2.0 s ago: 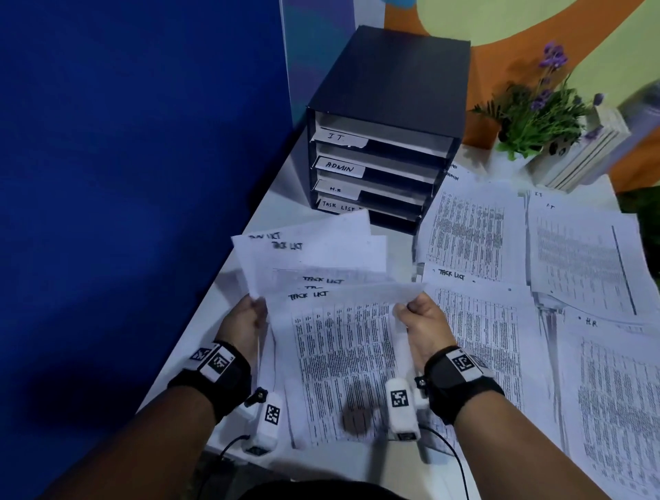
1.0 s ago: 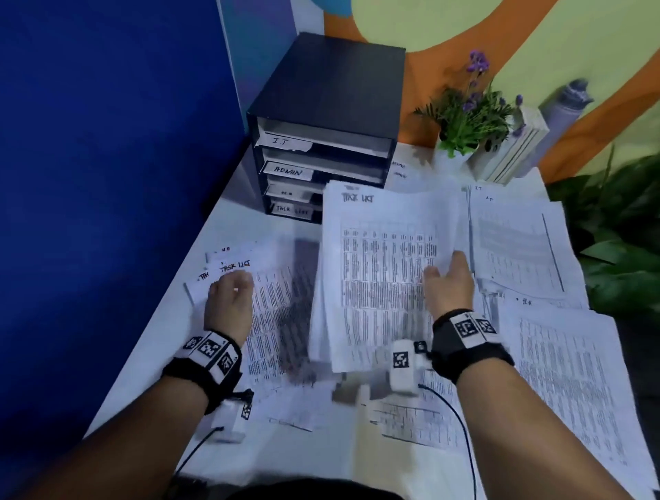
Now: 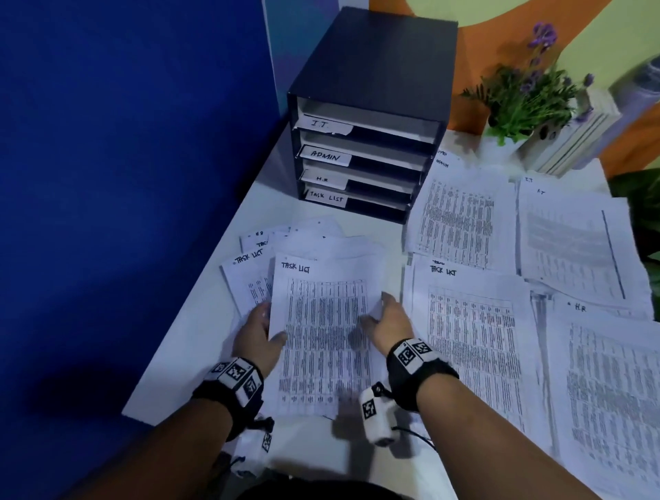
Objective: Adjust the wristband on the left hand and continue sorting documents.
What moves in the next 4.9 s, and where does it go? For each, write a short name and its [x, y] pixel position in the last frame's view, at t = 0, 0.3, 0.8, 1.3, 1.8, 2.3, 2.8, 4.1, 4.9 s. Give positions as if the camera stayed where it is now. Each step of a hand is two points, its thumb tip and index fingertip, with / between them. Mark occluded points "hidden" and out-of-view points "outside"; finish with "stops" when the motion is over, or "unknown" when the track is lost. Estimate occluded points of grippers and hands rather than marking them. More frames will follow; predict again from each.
sheets labeled Task List: [325, 330] [329, 327] [328, 324] [323, 340] [414, 311] [472, 356] [481, 385] stops
sheets labeled Task List: hidden hidden hidden hidden [315, 311] [315, 311] [332, 329] [455, 296] [609, 318]
left hand: [283, 334]/[265, 302] [283, 321]/[280, 315] [260, 319]/[267, 306] [234, 302]/[241, 298] [283, 309]/[270, 288] [289, 331]/[251, 304] [297, 344]/[280, 318] [361, 268]/[354, 235] [460, 250]/[440, 259]
right hand: [361, 314]/[382, 293] [380, 300]/[383, 293] [378, 297]/[385, 295] [372, 303]/[368, 297] [473, 295]/[485, 260] [481, 324]/[485, 291] [372, 317]/[382, 315] [500, 298]/[502, 294] [589, 315]/[591, 308]

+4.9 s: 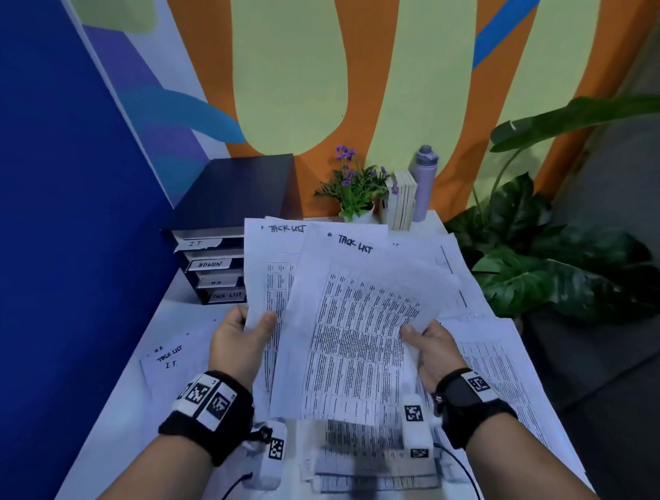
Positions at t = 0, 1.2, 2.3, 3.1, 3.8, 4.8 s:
sheets labeled Task List: [345, 325] [363, 351] [368, 441] stops
sheets labeled I.T.: hidden [201, 404] [212, 405] [245, 351] [366, 327] [402, 313]
left hand: [274, 309]/[265, 320] [282, 343]/[275, 316] [211, 439]/[175, 397] [203, 370]/[207, 354] [312, 348]/[310, 329] [320, 320]/[319, 322]
right hand: [395, 328]/[400, 322] [412, 334]/[411, 317] [263, 380]/[270, 364] [294, 335]/[309, 320] [424, 322]/[422, 314] [448, 325]/[440, 321]

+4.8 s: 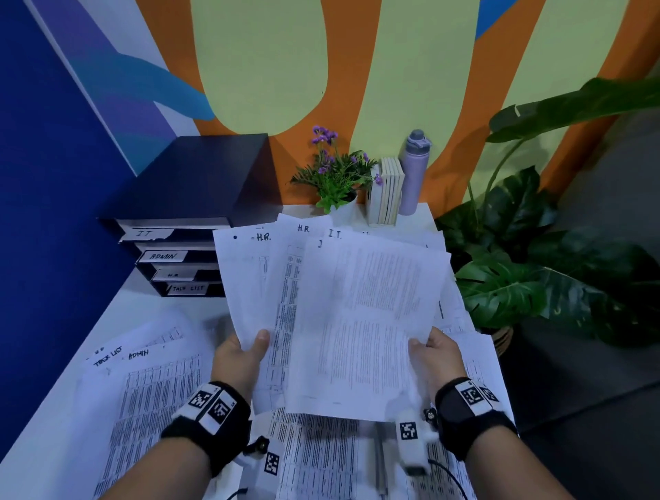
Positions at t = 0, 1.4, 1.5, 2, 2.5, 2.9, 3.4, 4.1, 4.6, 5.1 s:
sheets labeled I.T.: [363, 326] [416, 277] stops
sheets labeled H.R.: [266, 304] [307, 344] [305, 344] [293, 371] [320, 355] [431, 414] [460, 398] stops
sheet labeled Admin: [153, 412] [153, 412] [153, 412] [153, 412] [153, 412] [153, 412] [153, 412] [141, 425] [139, 422] [124, 387]
left hand: [264, 331]/[265, 332] [268, 348]/[257, 339] [261, 343]/[254, 340] [210, 339]/[219, 352] [261, 352]/[268, 358] [249, 387]/[248, 377] [168, 422]/[149, 400] [117, 443]/[107, 435] [132, 450]/[98, 416] [108, 405]/[105, 399]
right hand: [414, 343]/[405, 338] [359, 319]/[378, 317] [364, 326]/[376, 330] [347, 346]/[346, 340] [383, 341]/[385, 315] [484, 392]/[487, 360] [289, 397]/[284, 384] [200, 412]/[223, 371] [203, 426]/[216, 414] [195, 363]/[224, 329]

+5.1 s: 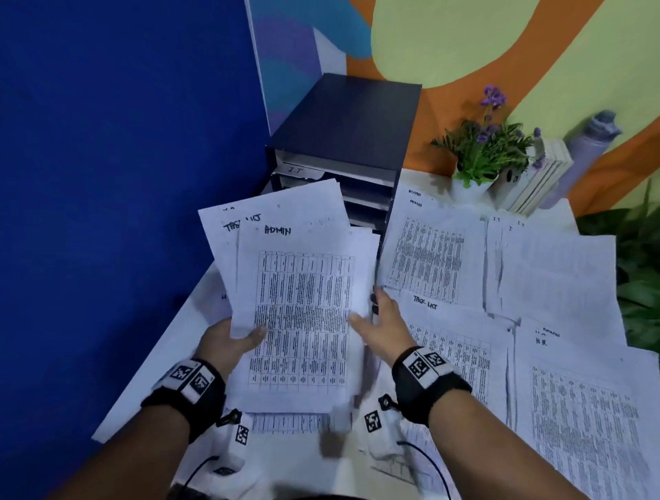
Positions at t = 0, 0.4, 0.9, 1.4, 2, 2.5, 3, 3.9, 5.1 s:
sheet labeled Admin: [301, 318] [423, 319] [583, 383] [579, 417] [590, 410] [536, 341] [475, 238] outside outside
sheet labeled Task List: [227, 247] [392, 277] [607, 377] [553, 294] [414, 274] [416, 302] [392, 314] outside outside
sheet labeled H.R.: hidden hidden hidden hidden hidden hidden hidden [453, 320] [633, 426]
bunch of sheets labeled I.T.: hidden hidden hidden [371, 276] [290, 228] [287, 245] [280, 272] [323, 240] [381, 272]
left hand: [266, 327]/[261, 320] [332, 323]/[335, 308] [394, 325]/[390, 317] [383, 319]/[370, 315] [317, 268]/[302, 268] [314, 292]/[300, 286] [299, 315]/[291, 307] [337, 288]/[324, 285] [379, 310]/[382, 313]
right hand: [348, 311]/[369, 284] [441, 303]/[457, 277] [539, 353]/[547, 374] [521, 370]/[530, 380] [567, 384]/[579, 364] [515, 351]/[494, 340] [474, 264]/[483, 242] [499, 394]/[498, 381] [514, 331]/[510, 334]

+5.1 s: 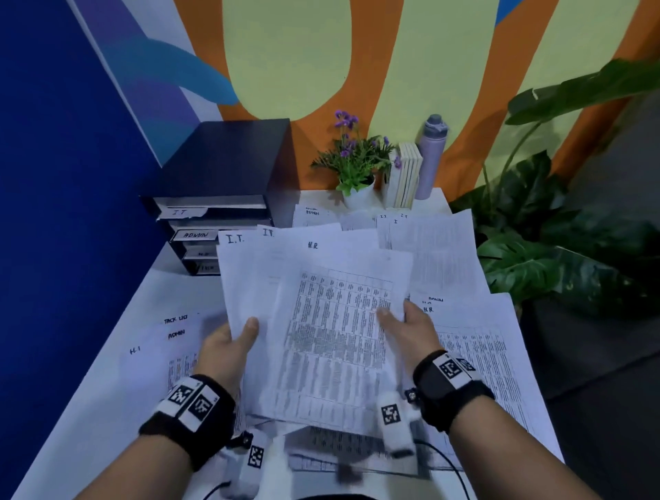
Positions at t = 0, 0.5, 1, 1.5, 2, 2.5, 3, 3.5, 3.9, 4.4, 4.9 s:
sheet labeled H.R.: [332, 335] [432, 373] [487, 349] stops
bunch of sheets labeled I.T.: [250, 283] [306, 326] [333, 339] [339, 344] [342, 341] [337, 344] [335, 326] [333, 326] [394, 283] [418, 241] [418, 241]
left hand: [254, 317]/[260, 319] [259, 318]/[262, 319] [291, 324]/[285, 323] [277, 317]/[279, 315] [279, 310]/[281, 312] [277, 307]/[251, 287] [284, 309]/[269, 272] [285, 318]/[293, 309] [286, 314]/[275, 296] [257, 351]/[250, 337] [184, 412]/[143, 393]
right hand: [377, 304]/[380, 309] [469, 341]/[470, 308] [396, 310]/[392, 315] [394, 312]/[386, 307] [398, 313]/[393, 306] [390, 316]/[390, 311] [385, 297]/[387, 281] [374, 359]/[373, 329] [440, 324]/[436, 322] [464, 292]/[479, 282] [290, 365]/[275, 363]

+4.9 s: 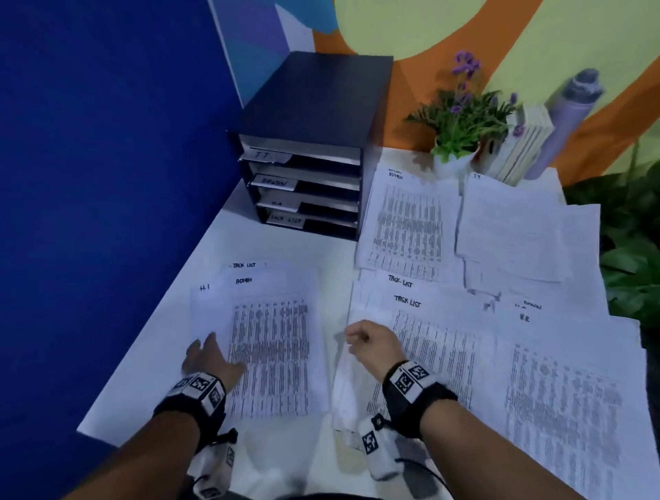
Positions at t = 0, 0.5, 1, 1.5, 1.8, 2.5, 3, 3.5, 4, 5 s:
sheets labeled Admin: [268, 345] [256, 341] [280, 306] [372, 292] [411, 299] [434, 295] [417, 285] [454, 245] [422, 222] [422, 222]
sheets labeled H.R.: hidden hidden hidden hidden hidden [338, 247] [336, 245] [324, 269] [341, 286] [479, 357]
left hand: [245, 360]/[209, 332] [238, 359]/[226, 337] [253, 333]/[252, 311] [297, 297]/[300, 285] [328, 295]/[318, 291] [333, 275]/[334, 280] [345, 293]/[338, 285] [285, 276]/[281, 274] [294, 283]/[285, 283] [369, 327]/[365, 321]
right hand: [355, 341]/[342, 337] [317, 333]/[321, 325] [354, 313]/[354, 297] [441, 307]/[445, 322] [472, 314]/[463, 321] [487, 300]/[487, 304] [472, 286]/[477, 275] [495, 276]/[503, 265] [398, 259]/[397, 265] [556, 370]/[564, 333]

